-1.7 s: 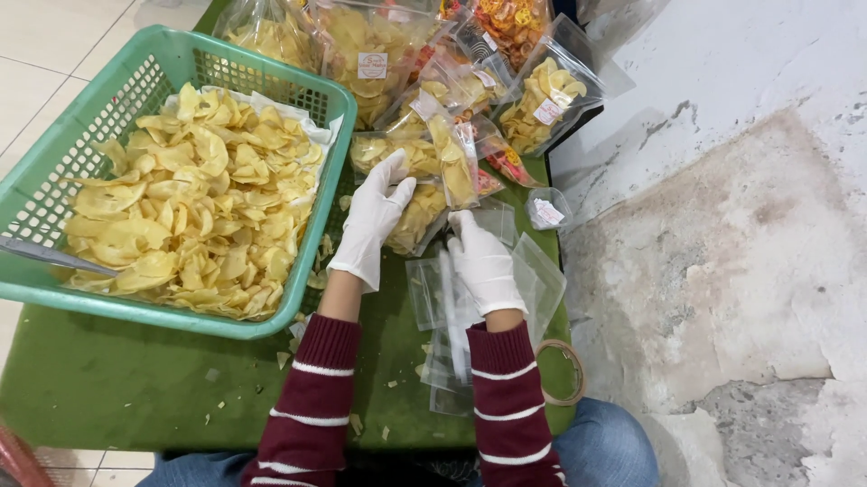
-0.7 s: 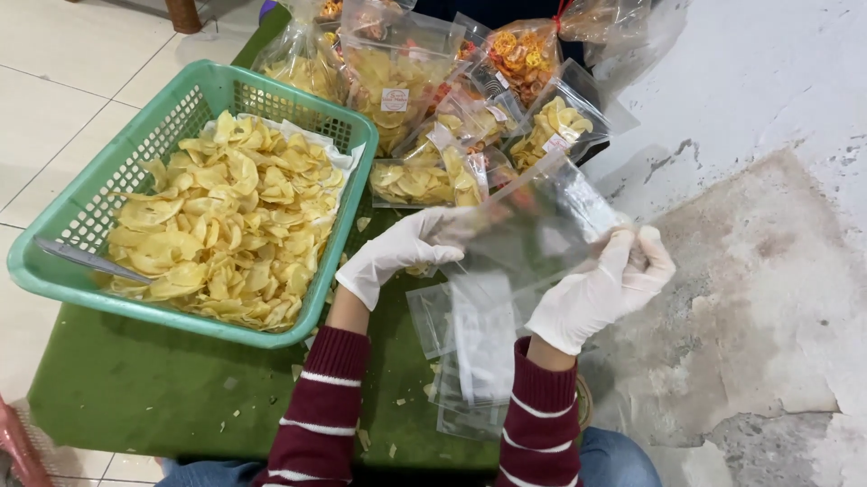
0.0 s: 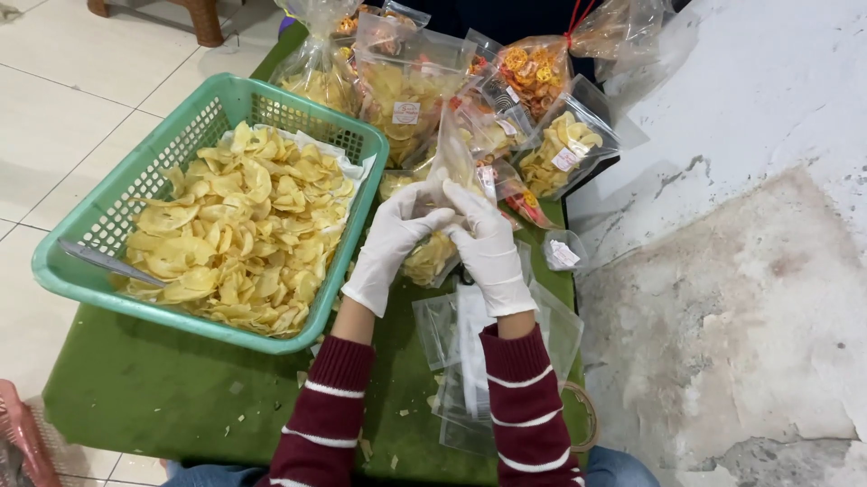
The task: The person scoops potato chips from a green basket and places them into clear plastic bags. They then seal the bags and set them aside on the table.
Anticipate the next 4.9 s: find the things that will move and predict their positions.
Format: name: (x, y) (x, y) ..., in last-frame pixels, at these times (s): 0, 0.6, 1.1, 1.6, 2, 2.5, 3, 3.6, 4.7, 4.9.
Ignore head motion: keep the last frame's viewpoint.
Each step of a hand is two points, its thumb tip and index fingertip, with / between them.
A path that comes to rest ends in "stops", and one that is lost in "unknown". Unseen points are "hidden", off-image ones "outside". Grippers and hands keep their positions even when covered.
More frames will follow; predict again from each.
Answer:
clear plastic zip bag: (454, 169) (463, 169) (462, 172) (431, 170) (422, 168) (419, 176) (449, 163) (472, 166) (402, 191) (400, 198)
left hand: (462, 209)/(449, 185) (449, 207)/(443, 194) (446, 204)/(445, 209) (464, 208)/(461, 208) (452, 208)/(444, 219) (443, 215)/(434, 224) (436, 217)/(430, 215) (481, 204)/(449, 200) (369, 184)/(424, 168) (357, 185)/(416, 159)
right hand: (435, 225)/(442, 189) (442, 229)/(453, 185) (438, 232)/(454, 182) (458, 213)/(455, 193) (463, 217)/(456, 194) (447, 226)/(448, 214) (475, 211)/(476, 226) (501, 210)/(502, 174) (454, 242)/(460, 213) (439, 256)/(441, 225)

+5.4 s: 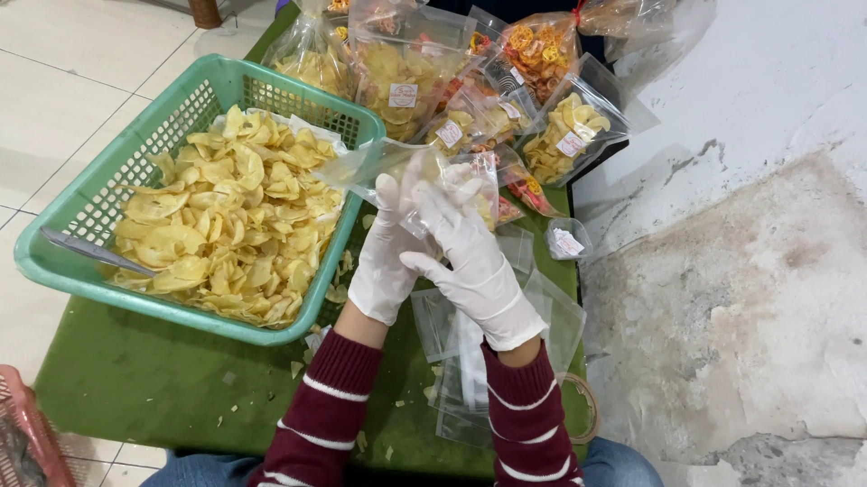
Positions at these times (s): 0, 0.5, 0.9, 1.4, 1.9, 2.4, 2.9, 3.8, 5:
clear plastic zip bag: (393, 183) (392, 171) (371, 172) (392, 152) (386, 167) (390, 174) (395, 180) stops
handful of potato chips: hidden hidden hidden hidden hidden hidden hidden (241, 286) (417, 199)
left hand: (390, 176)/(429, 145) (387, 199)/(418, 171) (359, 173)/(396, 145) (382, 185)/(403, 151) (412, 192)/(415, 148) (367, 175)/(399, 145) (384, 176)/(442, 174) (361, 178)/(434, 170) (363, 170)/(411, 164)
right hand: (401, 254)/(412, 193) (393, 266)/(401, 193) (376, 272)/(376, 194) (400, 266)/(404, 187) (386, 263)/(417, 164) (399, 251)/(403, 199) (403, 250)/(390, 236) (277, 327)/(236, 273) (430, 206)/(432, 189)

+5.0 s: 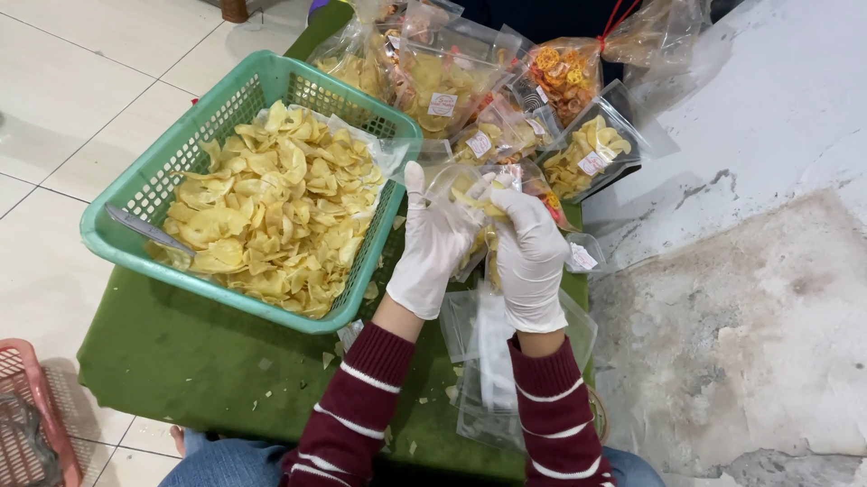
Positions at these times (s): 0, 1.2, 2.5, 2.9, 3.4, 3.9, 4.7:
clear plastic zip bag: (440, 183) (436, 174) (534, 131) (461, 227) (461, 204) (451, 190) (472, 227)
handful of potato chips: (477, 200) (451, 194) (483, 161) (444, 264) (469, 243) (450, 234) (460, 263)
left hand: (418, 170)/(461, 168) (420, 150)/(474, 166) (461, 146)/(449, 126) (465, 178)/(469, 169) (398, 144)/(446, 127) (398, 148)/(415, 112) (458, 163)/(454, 145)
right hand: (487, 208)/(493, 192) (463, 205)/(451, 172) (624, 128)/(617, 142) (496, 178)/(493, 185) (467, 218)/(488, 154) (459, 219)/(443, 204) (554, 196)/(512, 146)

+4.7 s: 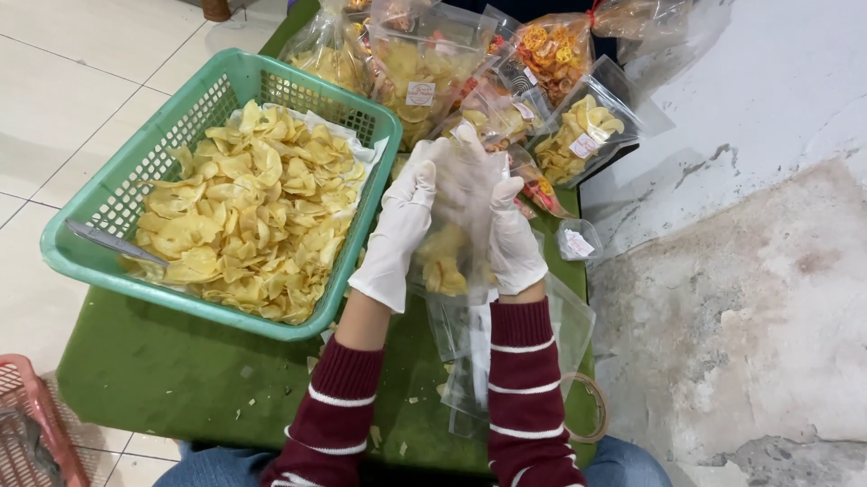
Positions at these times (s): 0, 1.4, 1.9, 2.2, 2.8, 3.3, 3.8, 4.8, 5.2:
clear plastic zip bag: (454, 223) (445, 225) (453, 233) (453, 234) (444, 238) (443, 234) (444, 231) (445, 236) (458, 237)
handful of potato chips: hidden hidden hidden hidden hidden hidden (278, 203) (312, 126) (487, 144)
left hand: (435, 157)/(431, 138) (424, 163)/(435, 156) (450, 188)/(430, 141) (448, 183)/(456, 156) (342, 140)/(337, 120) (271, 230)/(293, 166) (296, 226)/(284, 189) (330, 136)/(327, 100) (502, 136)/(485, 111)
right hand: (538, 185)/(490, 136) (546, 226)/(482, 148) (521, 258)/(467, 157) (510, 259)/(470, 149) (505, 240)/(461, 142) (501, 231)/(456, 139) (503, 228)/(456, 141) (499, 232)/(450, 145) (498, 212)/(471, 165)

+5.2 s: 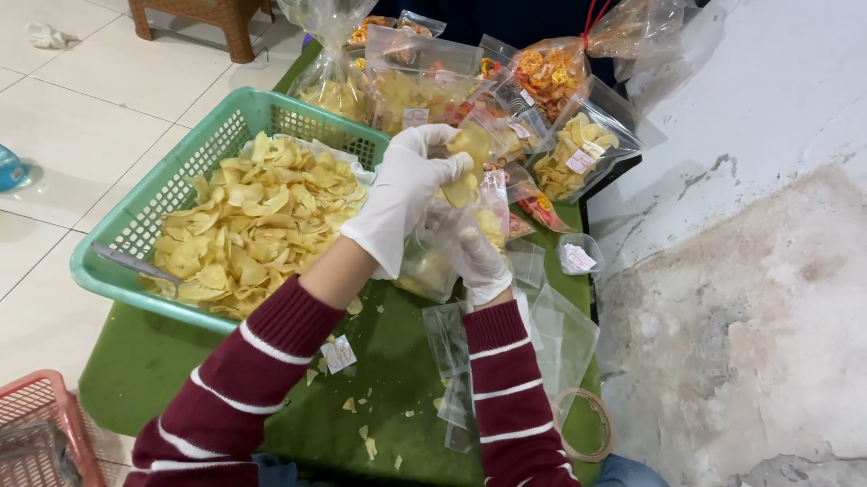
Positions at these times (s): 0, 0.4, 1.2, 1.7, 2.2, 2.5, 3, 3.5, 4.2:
handful of potato chips: (466, 162) (456, 191) (428, 259) hidden hidden hidden hidden hidden hidden
handful of potato chips: hidden hidden hidden hidden (284, 211) (286, 206) (344, 169) (445, 177) (450, 215)
left hand: (478, 154)/(463, 132) (462, 185)/(456, 155) (409, 162)/(407, 146) (282, 236)/(289, 189) (280, 231)/(295, 196) (280, 216)/(288, 190) (347, 176)/(366, 151) (446, 179)/(451, 156) (423, 158)/(430, 159)
right hand: (468, 225)/(444, 182) (465, 221)/(451, 172) (474, 237)/(447, 157) (470, 237)/(439, 157) (472, 238)/(440, 157) (473, 238)/(439, 157) (467, 241)/(435, 160) (453, 227)/(420, 177) (453, 225)/(435, 162)

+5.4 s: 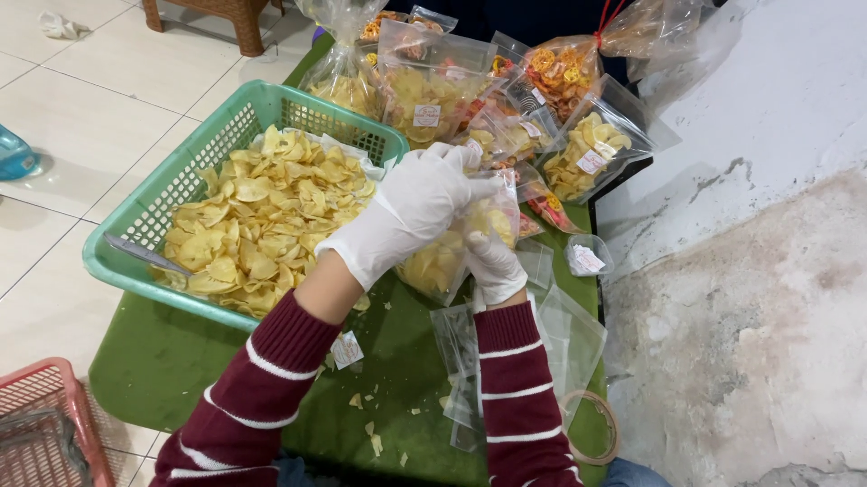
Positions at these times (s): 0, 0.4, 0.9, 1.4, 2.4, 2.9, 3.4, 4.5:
clear plastic zip bag: (443, 250) (440, 250) (436, 247) (422, 268) (415, 262) (410, 282) (417, 261) (420, 256)
left hand: (483, 218)/(480, 194) (475, 206)/(476, 173) (368, 151)/(375, 123) (352, 172)/(367, 144) (430, 232)/(433, 224) (436, 221)/(469, 185) (243, 191)/(255, 167) (294, 248)/(307, 212)
right hand: (466, 212)/(468, 170) (459, 230)/(462, 169) (495, 216)/(469, 154) (449, 222)/(462, 150) (445, 273)/(447, 172) (450, 219)/(455, 161) (453, 249)/(449, 159) (447, 250)/(443, 157)

